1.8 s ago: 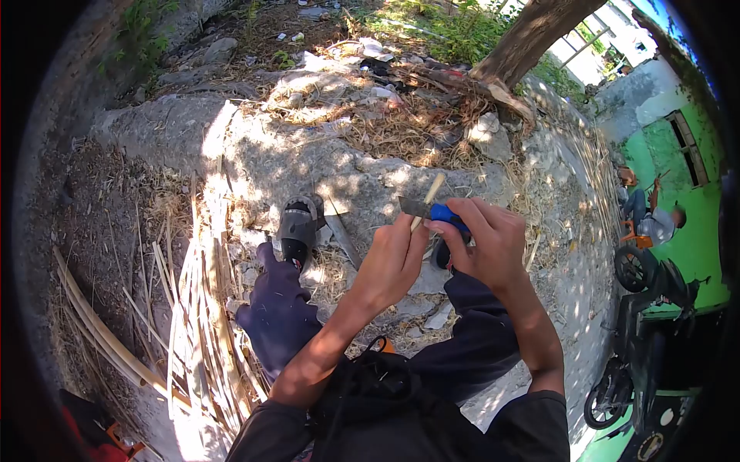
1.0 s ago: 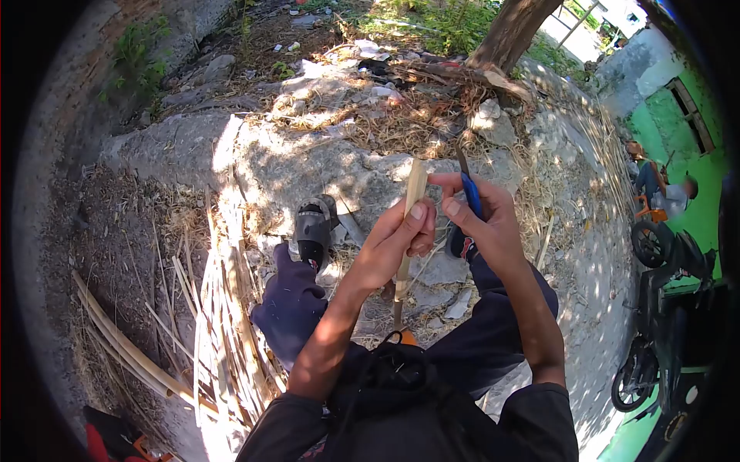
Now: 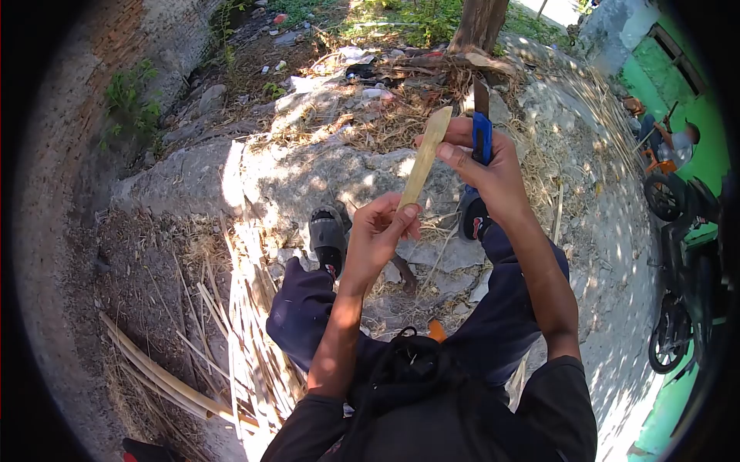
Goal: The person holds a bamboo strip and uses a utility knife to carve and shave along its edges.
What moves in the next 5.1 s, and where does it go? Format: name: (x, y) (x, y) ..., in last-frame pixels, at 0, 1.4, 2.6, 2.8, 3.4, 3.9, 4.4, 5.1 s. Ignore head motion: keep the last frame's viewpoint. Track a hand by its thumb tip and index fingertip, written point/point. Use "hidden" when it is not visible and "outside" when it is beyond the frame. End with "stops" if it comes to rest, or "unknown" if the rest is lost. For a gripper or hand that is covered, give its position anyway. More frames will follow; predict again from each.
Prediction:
flat carved bamboo strip: (413, 193) (388, 207) (408, 212) (409, 206) (398, 197) (385, 213) (404, 205) (388, 215)
blue utility knife: (482, 132) (425, 162) (463, 117) (513, 98) (431, 150) (465, 112) (452, 147) (421, 186)
left hand: (415, 207)/(421, 209) (385, 205)/(390, 238) (403, 220)/(396, 255) (405, 215)/(399, 249) (389, 201)/(398, 237) (370, 193)/(382, 237) (404, 206)/(418, 211) (401, 198)/(403, 197)
right hand: (441, 146)/(430, 126) (420, 176)/(424, 149) (452, 122)/(465, 111) (499, 99)/(506, 100) (429, 162)/(435, 143) (473, 111)/(463, 122) (422, 161)/(424, 159) (414, 198)/(420, 175)

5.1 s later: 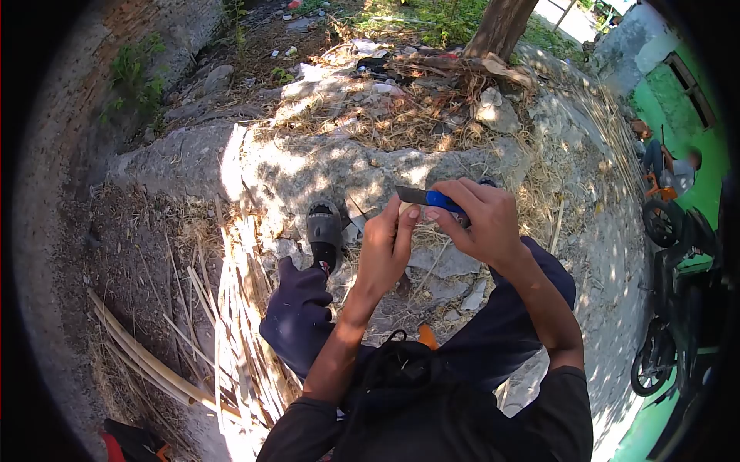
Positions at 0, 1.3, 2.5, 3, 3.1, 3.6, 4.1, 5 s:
flat carved bamboo strip: (399, 225) (404, 221) (412, 206) (412, 209) (396, 195) (370, 248) (408, 173) (532, 160)
blue utility knife: (438, 200) (444, 196) (441, 195) (552, 125) (544, 132) (428, 219) (462, 188) (571, 154)
left hand: (414, 209)/(416, 208) (420, 204)/(424, 217) (411, 207)/(415, 226) (411, 217)/(413, 234) (386, 199)/(398, 231) (360, 141)/(400, 144) outside (477, 194)/(482, 197)
right hand: (430, 212)/(438, 188) (439, 209)/(445, 187) (435, 206)/(442, 186) (540, 113)/(541, 120) (545, 122)/(535, 131) (398, 248)/(390, 224) (424, 210)/(419, 193) (549, 137)/(534, 126)

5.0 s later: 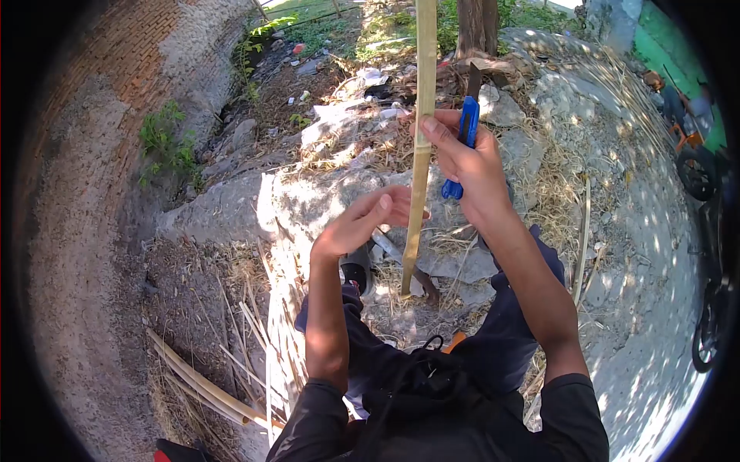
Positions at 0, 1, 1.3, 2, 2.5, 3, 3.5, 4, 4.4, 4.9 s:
flat carved bamboo strip: (422, 150) (399, 164) (403, 157) (395, 169) (390, 182) (378, 194) (383, 195) (377, 195) (376, 188) (379, 181)
blue utility knife: (467, 127) (431, 142) (423, 165) (418, 174) (414, 172) (459, 120) (409, 182) (401, 181) (394, 191) (396, 183)
left hand: (391, 195)/(419, 196) (379, 203)/(410, 241) (386, 205)/(406, 238) (384, 206)/(406, 226) (384, 205)/(401, 226) (375, 200)/(390, 220) (386, 203)/(405, 212) (379, 197)/(396, 211) (374, 197)/(389, 218) (376, 197)/(386, 228)
right hand: (425, 123)/(420, 119) (427, 147)/(427, 135) (417, 180)/(421, 155) (413, 184)/(418, 165) (411, 185)/(418, 165) (455, 125)/(462, 127) (404, 193)/(411, 175) (398, 193)/(404, 177) (393, 201)/(399, 186) (392, 195)/(401, 180)

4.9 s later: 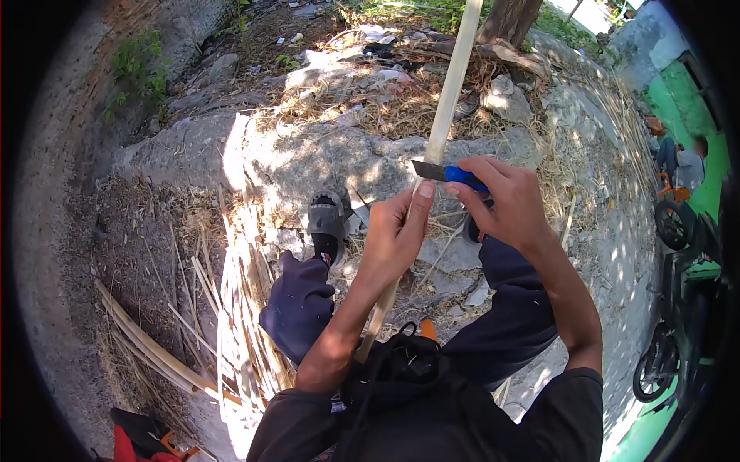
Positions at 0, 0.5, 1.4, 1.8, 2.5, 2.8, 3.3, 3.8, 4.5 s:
flat carved bamboo strip: (430, 165) (427, 171) (417, 173) (410, 174) (347, 199) (309, 229) (352, 198) (360, 163) (324, 198)
blue utility knife: (456, 176) (458, 166) (443, 168) (434, 160) (441, 164) (397, 244) (402, 220) (418, 211) (475, 200)
left hand: (425, 186)/(422, 225) (431, 186)/(430, 211) (422, 185)/(426, 207) (416, 183)/(418, 205) (334, 154)/(358, 168) (273, 166)/(288, 155) (307, 156)/(344, 144) (370, 180)/(354, 157) (352, 230)/(336, 231)
right hand: (449, 190)/(462, 173) (451, 178)/(464, 161) (435, 179)/(445, 163) (431, 170)/(438, 152) (431, 171)/(434, 180) (374, 269)/(373, 259) (373, 252)/(362, 234) (397, 236)/(373, 222) (455, 227)/(443, 211)

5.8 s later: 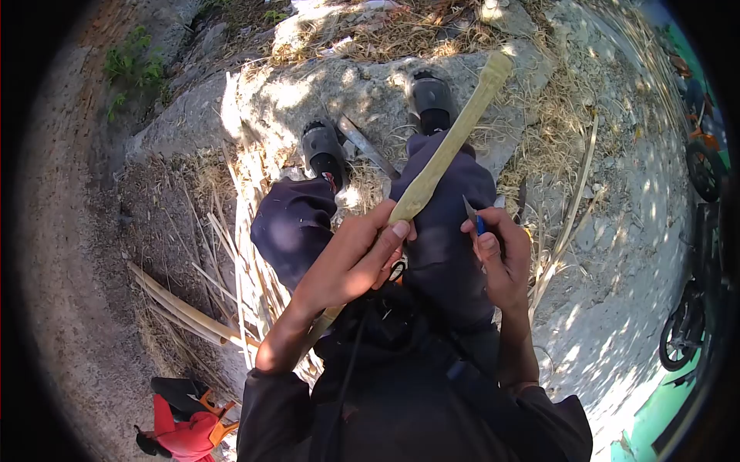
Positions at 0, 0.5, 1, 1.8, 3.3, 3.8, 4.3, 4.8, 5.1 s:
flat carved bamboo strip: (393, 225) (352, 238) (330, 244) (320, 247) (299, 240) (301, 241) (301, 241) (297, 241) (303, 247)
blue utility knife: (479, 224) (435, 242) (411, 245) (400, 249) (383, 242) (386, 241) (385, 239) (377, 227) (389, 240)
left hand: (405, 220)/(407, 240) (373, 230)/(357, 253) (355, 233)/(332, 250) (342, 234)/(331, 247) (329, 220)/(318, 238) (329, 228)/(314, 239) (331, 225)/(312, 238) (326, 226)/(312, 235) (327, 227)/(315, 241)
right hand: (482, 229)/(467, 224) (422, 247)/(418, 244) (403, 249)/(397, 254) (389, 255)/(387, 251) (373, 248)/(376, 242) (377, 247)/(380, 240) (374, 248)/(378, 233) (369, 233)/(375, 239) (373, 245)/(367, 237)

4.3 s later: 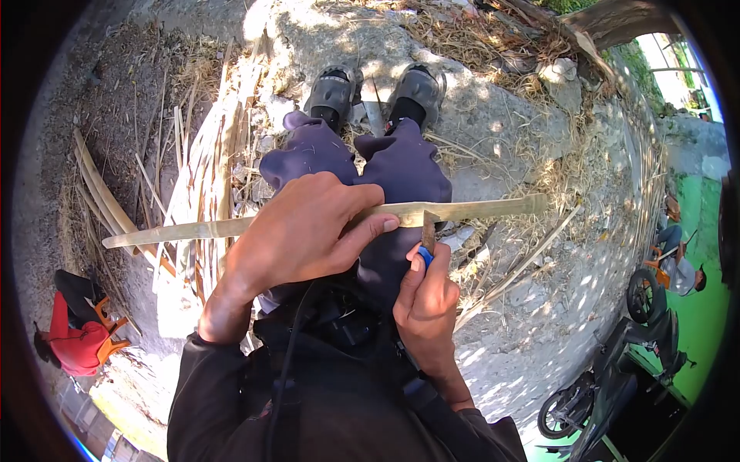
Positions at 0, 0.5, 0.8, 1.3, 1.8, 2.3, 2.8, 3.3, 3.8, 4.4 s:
flat carved bamboo strip: (341, 219) (335, 217) (340, 228) (359, 229) (363, 227) stops
blue utility knife: (425, 254) (427, 241) (439, 261) (430, 245) (425, 237) (425, 235) (439, 238) (433, 234) (435, 229) (427, 232)
left hand: (395, 222)/(354, 222) (385, 219)/(356, 218) (386, 221)/(356, 225) (394, 227)/(363, 231) (419, 243)/(367, 231) (412, 229)/(362, 225) (400, 221)/(362, 229) stops
right hand: (411, 258)/(418, 244) (419, 244)/(414, 249) (422, 260)/(412, 246) (420, 253)/(426, 241) (413, 244)/(430, 238) (413, 241)/(433, 238) (430, 248)/(436, 232) (423, 244)/(435, 230) (426, 241)/(437, 226) (416, 239)/(430, 229)

